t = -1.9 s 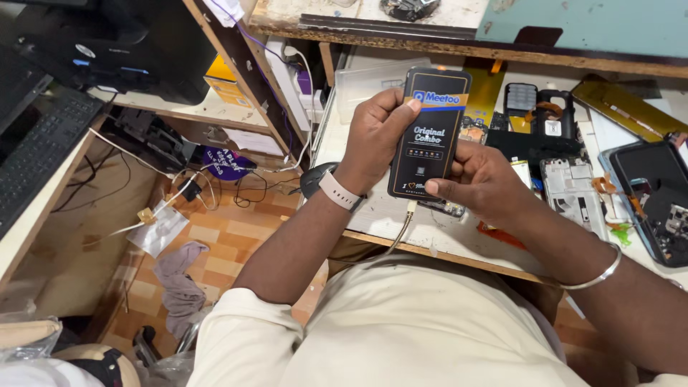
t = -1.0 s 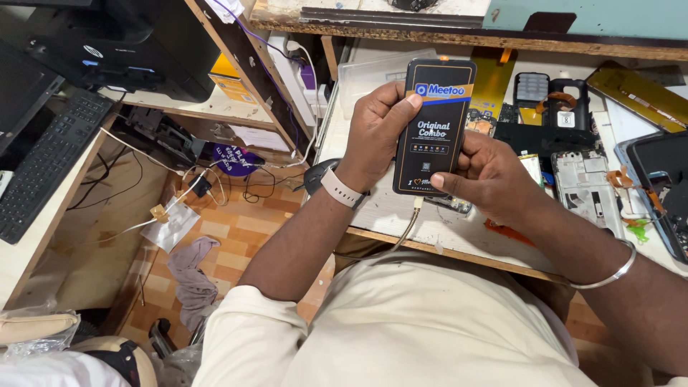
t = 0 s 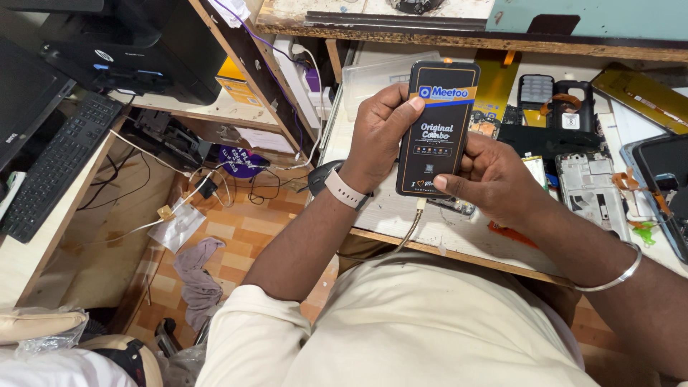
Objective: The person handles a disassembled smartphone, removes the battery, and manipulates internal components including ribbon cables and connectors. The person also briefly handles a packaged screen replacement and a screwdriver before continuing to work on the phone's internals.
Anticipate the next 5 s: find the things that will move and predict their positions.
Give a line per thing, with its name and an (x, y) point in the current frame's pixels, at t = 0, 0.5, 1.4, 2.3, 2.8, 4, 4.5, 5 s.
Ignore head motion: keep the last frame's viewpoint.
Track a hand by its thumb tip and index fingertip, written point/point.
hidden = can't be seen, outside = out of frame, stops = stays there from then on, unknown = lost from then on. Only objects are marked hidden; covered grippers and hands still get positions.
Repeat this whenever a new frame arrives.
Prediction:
white charging cable: (411, 232) (410, 234) (409, 224) (419, 216) (422, 221) hidden hidden hidden
left hand: (417, 101)/(430, 106) (417, 105)/(433, 105) (410, 128)/(438, 96) (417, 154)/(425, 129) (411, 160)/(416, 147) unknown
right hand: (438, 180)/(429, 157) (438, 183)/(429, 160) (438, 190)/(431, 159) (437, 181)/(429, 154) (439, 185)/(427, 156) (452, 168)/(434, 156) (576, 110)/(586, 74) (528, 199)/(550, 137)

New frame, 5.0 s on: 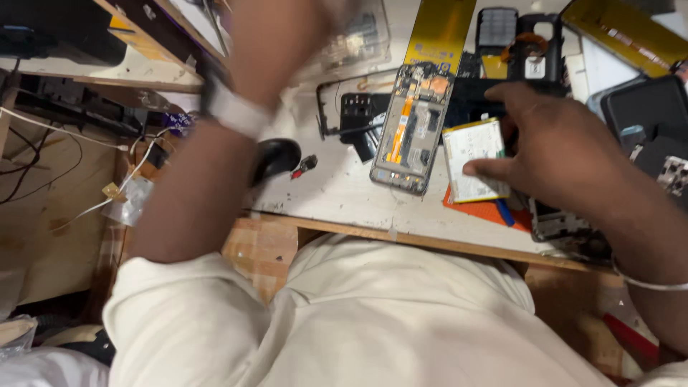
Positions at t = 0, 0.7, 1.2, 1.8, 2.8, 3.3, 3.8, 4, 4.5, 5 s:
open phone chassis with motherboard: (413, 129) (418, 125) (459, 129) (456, 112) (494, 150) (494, 165) (477, 164) (471, 164) (458, 182) (420, 117)
white phone battery with yellow edges: (475, 161) (490, 126) (458, 140) (453, 127) (447, 157) (443, 169) (445, 172) (450, 174) (439, 193) (411, 129)
left hand: (373, 18)/outside (423, 90)/(418, 91) (431, 121)/(445, 82) (428, 112)/(440, 72) (415, 148)/(406, 132) (398, 92)/(406, 98) (410, 98)/(428, 97) (429, 103)/(449, 107) (444, 121)/(427, 128) (380, 43)/(388, 58)
right hand: (472, 172)/(498, 97) (520, 96)/(510, 92) (468, 109)/(480, 106) (470, 122)/(480, 111) (460, 103)/(444, 85) (440, 114)/(439, 120) (453, 121)/(447, 124) (471, 113)/(457, 119) (470, 108)/(457, 115) (558, 73)/(564, 42)

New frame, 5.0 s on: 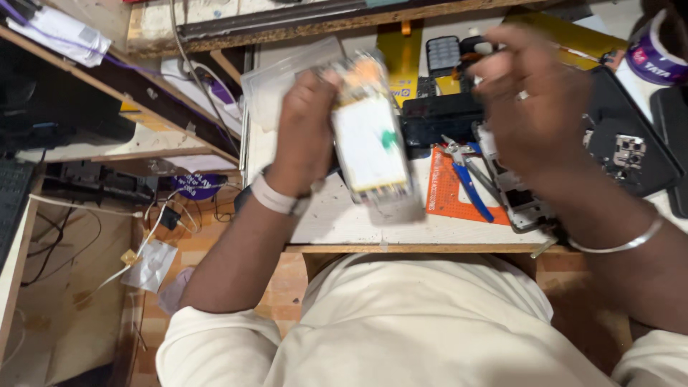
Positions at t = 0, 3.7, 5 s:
open phone chassis with motherboard: (368, 129) hidden (318, 114)
white phone battery with yellow edges: (371, 143) hidden (323, 122)
small circuit board with red tip: hidden (370, 153) (409, 111)
right hand: (482, 76)/(486, 51) (379, 152)/(370, 146) (416, 115)/(422, 114)

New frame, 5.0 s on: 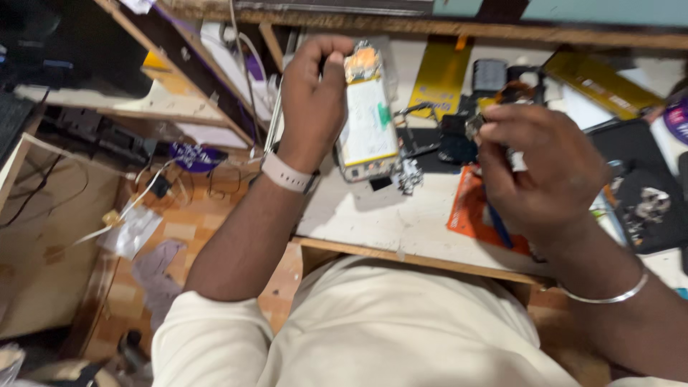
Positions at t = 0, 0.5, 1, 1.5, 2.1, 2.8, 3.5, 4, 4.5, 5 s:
open phone chassis with motherboard: (364, 111) (376, 113) (378, 109) (380, 111) (380, 145) (416, 183) stops
white phone battery with yellow edges: (368, 120) (380, 121) (383, 119) (384, 121) (381, 154) (417, 191) stops
small circuit board with red tip: (474, 125) (425, 163) (408, 170) (404, 164) outside hidden hidden hidden hidden hidden
orange ribbon cable: hidden (576, 172) (576, 172) (576, 172) (576, 172) (577, 117) (466, 157) (458, 163) (369, 106) (358, 128)
left hand: (339, 53)/(350, 49) (350, 60)/(356, 52) (349, 60)/(354, 49) (351, 64)/(356, 51) (373, 93)/(381, 84) (426, 142)/(417, 122) (436, 140)/(447, 132) (431, 139)/(443, 135) (355, 73)/(369, 74) (372, 85)/(375, 85)
right hand: (479, 130)/(489, 131) (437, 170)/(436, 164) (415, 181)/(414, 169) (423, 178)/(414, 164) (641, 125)/(662, 119) (580, 132)/(575, 133) (484, 162)/(467, 161) (484, 172)/(464, 162) outside (615, 136)/(630, 121)

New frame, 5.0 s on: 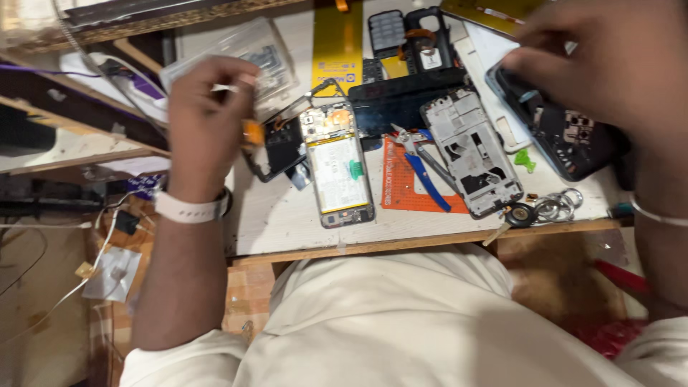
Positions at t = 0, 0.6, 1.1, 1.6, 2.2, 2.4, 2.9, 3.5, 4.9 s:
white phone battery with yellow edges: (340, 174) (336, 173) (338, 172) (339, 174) (343, 180) (341, 180) (340, 179) (343, 181) (343, 189)
orange ribbon cable: (251, 129) hidden hidden hidden (333, 56) (350, 69) (344, 73) (342, 75) hidden
left hand: (248, 79)/(252, 78) (316, 137)/(303, 119) (307, 144)/(294, 117) (312, 165)/(289, 107) (318, 170)/(287, 108) (321, 167)/(289, 112) (326, 159)/(292, 106) (327, 160)/(299, 106) (333, 159)/(306, 97)
right hand: (517, 64)/(529, 43) (394, 74)/(412, 66) (354, 121)/(348, 96) (342, 149)/(340, 103) (347, 144)/(351, 87) (357, 142)/(362, 93) (348, 135)/(356, 92) (352, 145)/(357, 90) (328, 152)/(336, 110)

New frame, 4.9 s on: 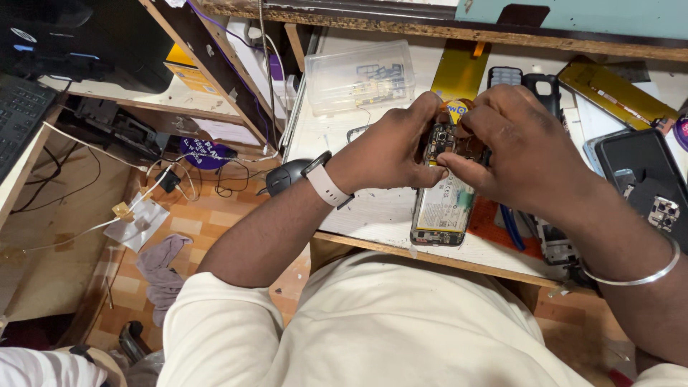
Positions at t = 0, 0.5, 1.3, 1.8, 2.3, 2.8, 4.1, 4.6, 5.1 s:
open phone chassis with motherboard: (445, 184) (445, 182) (448, 173) (444, 165) (447, 157) (446, 152) (448, 138) (445, 145) (448, 148)
white phone battery with yellow edges: (443, 201) (444, 198) (446, 185) (444, 175) (447, 166) (446, 163) (448, 148) (444, 158) (447, 161)
orange ribbon cable: hidden hidden (516, 94) (476, 113) (467, 112) (471, 107) (514, 83) hidden hidden
left hand: (443, 173)/(441, 116) (441, 172)/(439, 118) (440, 154)/(440, 135) (438, 121)/(432, 125) (442, 112)/(438, 113) (438, 107)/(437, 110) (429, 93)/(432, 97) (438, 119)/(432, 97) (442, 130)/(442, 95)
right hand: (447, 165)/(471, 132) (450, 160)/(469, 133) (517, 112)/(511, 106) (467, 148)/(473, 134) (461, 145)/(463, 134) (463, 143)/(464, 124) (485, 122)/(484, 110) (465, 134)/(486, 105) (459, 138)/(468, 123)

